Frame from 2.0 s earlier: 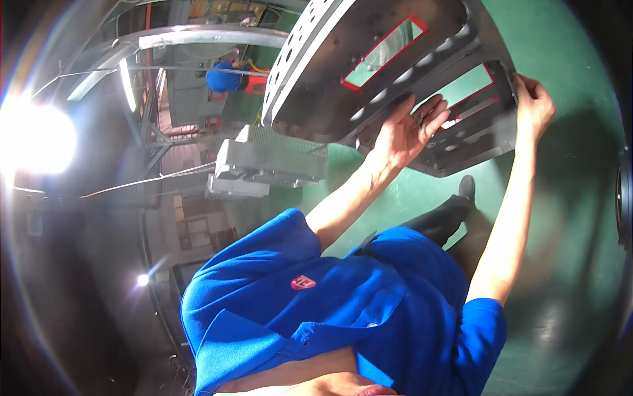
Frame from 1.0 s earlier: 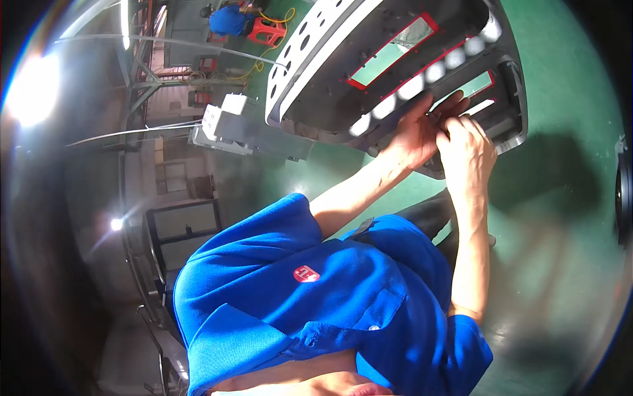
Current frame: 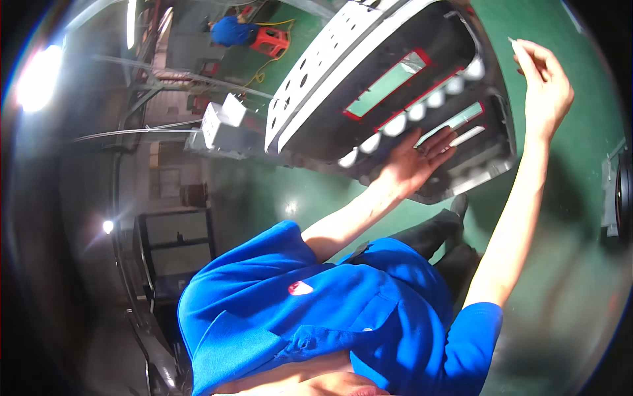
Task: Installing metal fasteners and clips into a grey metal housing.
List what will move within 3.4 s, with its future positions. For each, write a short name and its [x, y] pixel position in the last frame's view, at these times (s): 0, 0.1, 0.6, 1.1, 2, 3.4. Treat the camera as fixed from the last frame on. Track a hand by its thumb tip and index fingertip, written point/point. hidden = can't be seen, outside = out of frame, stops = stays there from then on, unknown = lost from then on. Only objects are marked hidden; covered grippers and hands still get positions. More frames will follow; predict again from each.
grey metal housing with red-edged openings: [396, 109] [396, 109] [381, 117] [374, 122] [381, 114] [525, 183]
handful of small metal fasteners: [421, 150] [423, 154] [401, 158] [403, 151] [398, 142] hidden
left hand: [416, 129]/[426, 133] [413, 132]/[426, 132] [393, 136]/[408, 126] [393, 131]/[409, 121] [385, 124]/[396, 113] unknown
right hand: [522, 52]/[523, 47] [536, 96]/[538, 92] [512, 160]/[514, 159] [510, 149]/[512, 148] [498, 132]/[499, 133] unknown

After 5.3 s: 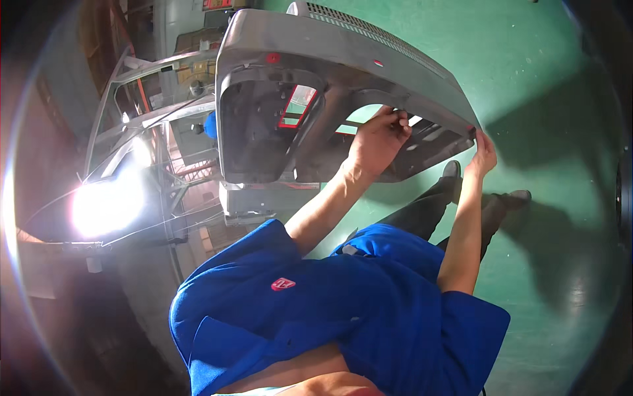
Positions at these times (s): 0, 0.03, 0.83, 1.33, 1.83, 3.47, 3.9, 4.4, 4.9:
left hand: [391, 114]/[390, 111] [392, 115]/[390, 111] [394, 113]/[395, 107] [377, 115]/[408, 102] [381, 123]/[393, 101] [551, 92]/[559, 63] unknown
right hand: [476, 132]/[478, 130] [475, 133]/[477, 131] [470, 118]/[472, 121] [445, 119]/[449, 110] [384, 127]/[380, 121] [567, 105]/[570, 101] unknown

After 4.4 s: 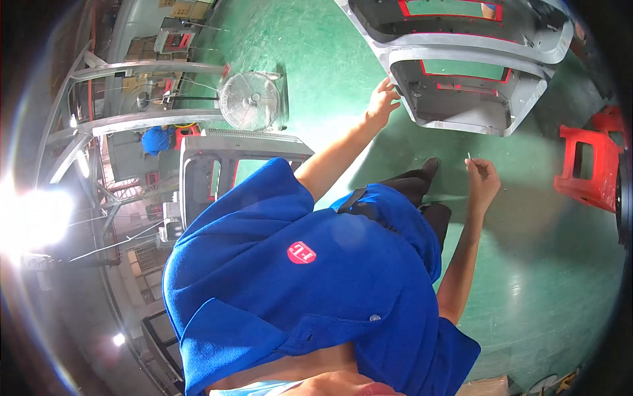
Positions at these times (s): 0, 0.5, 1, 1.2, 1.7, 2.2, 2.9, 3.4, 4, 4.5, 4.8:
grey metal housing with red-edged openings: [460, 54] [459, 58] [461, 66] [462, 60] [414, 35] [423, 38] [417, 26] [414, 35] [419, 45] [425, 49] [423, 57]
small silver screw: [469, 156] [501, 155] [528, 186] [530, 190] hidden hidden hidden hidden hidden hidden hidden
left hand: [394, 94]/[392, 78] [408, 103]/[406, 92] [428, 124]/[414, 109] [439, 127]/[422, 109] [428, 123]/[407, 104] [429, 120]/[403, 94] [424, 128]/[400, 112] [423, 123]/[404, 112] [425, 122]/[396, 114] [432, 130]/[404, 122] [452, 159]/[435, 150]
right hand: [470, 162]/[473, 162] [503, 160]/[505, 157] [532, 190]/[531, 186] [533, 189]/[531, 185] [532, 184]/[532, 180] [474, 87]/[472, 84] [400, 8]/[402, 2] outside [414, 7]/[416, 5] [397, 17]/[399, 10] [458, 92]/[451, 77]

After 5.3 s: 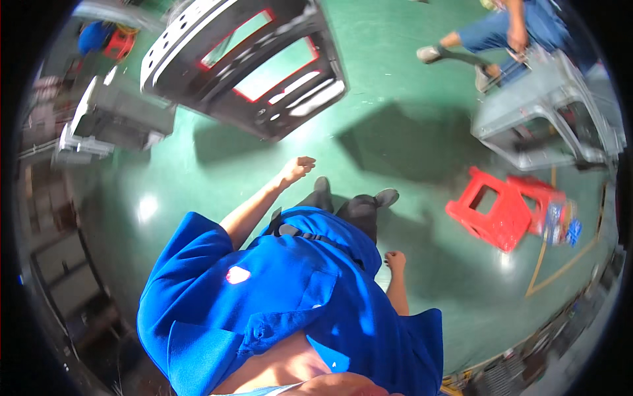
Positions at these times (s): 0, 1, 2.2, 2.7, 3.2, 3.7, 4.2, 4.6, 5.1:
handful of dark metal screws: hidden hidden [562, 208] [547, 218] [523, 231] [496, 225] [495, 214] [494, 205] [502, 168]
left hand: [311, 170]/[315, 161] [433, 160]/[433, 158] [490, 268]/[487, 264] [499, 268]/[496, 263] [549, 247]/[554, 246] [525, 258]/[534, 251] [513, 258]/[519, 258] [525, 221]/[531, 218] [539, 179]/[544, 180]
right hand: [385, 253]/[385, 253] [509, 216]/[503, 210] [561, 218]/[561, 220] [569, 217]/[567, 216] [554, 254]/[551, 253] [526, 279]/[527, 275] [516, 282]/[516, 280] [536, 241]/[536, 236] [558, 195]/[560, 193]

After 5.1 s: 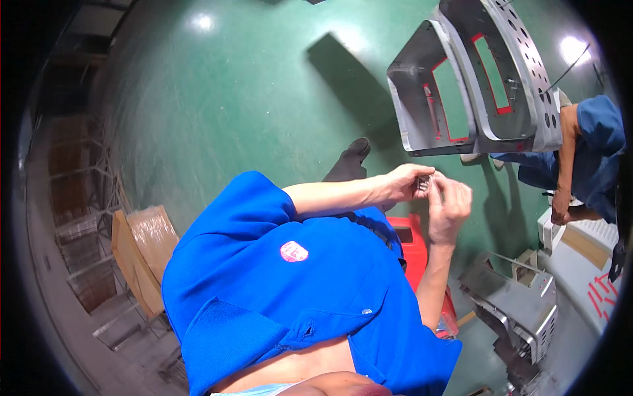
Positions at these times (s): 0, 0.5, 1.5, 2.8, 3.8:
grey metal housing with red-edged openings: [473, 84] [473, 84] [471, 96] [526, 151] [526, 151]
handful of dark metal screws: [421, 183] [444, 135] [404, 138] [442, 206] hidden
left hand: [432, 170]/[438, 177] [455, 109]/[462, 114] [427, 128]/[435, 133] [485, 252]/[480, 252] [500, 271]/[508, 266]
right hand: [436, 185]/[441, 182] [507, 163]/[511, 165] [539, 152]/[545, 157] [474, 248]/[474, 245] [540, 296]/[539, 299]

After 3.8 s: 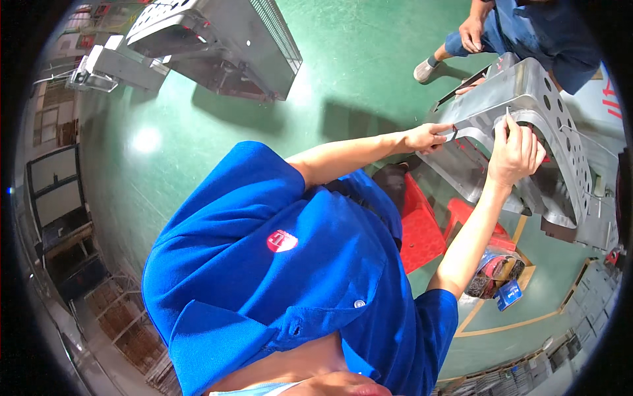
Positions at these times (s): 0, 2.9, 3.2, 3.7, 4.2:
grey metal housing with red-edged openings: [506, 144] [459, 152] [445, 170] [447, 167] [449, 178]
left hand: [446, 140]/[456, 127] [420, 172]/[419, 159] [421, 165]/[419, 152] [437, 188]/[438, 180] [432, 205]/[436, 208]
right hand: [510, 117]/[511, 121] [491, 203]/[490, 198] [478, 194]/[477, 188] [486, 184]/[486, 181] [488, 183]/[492, 182]

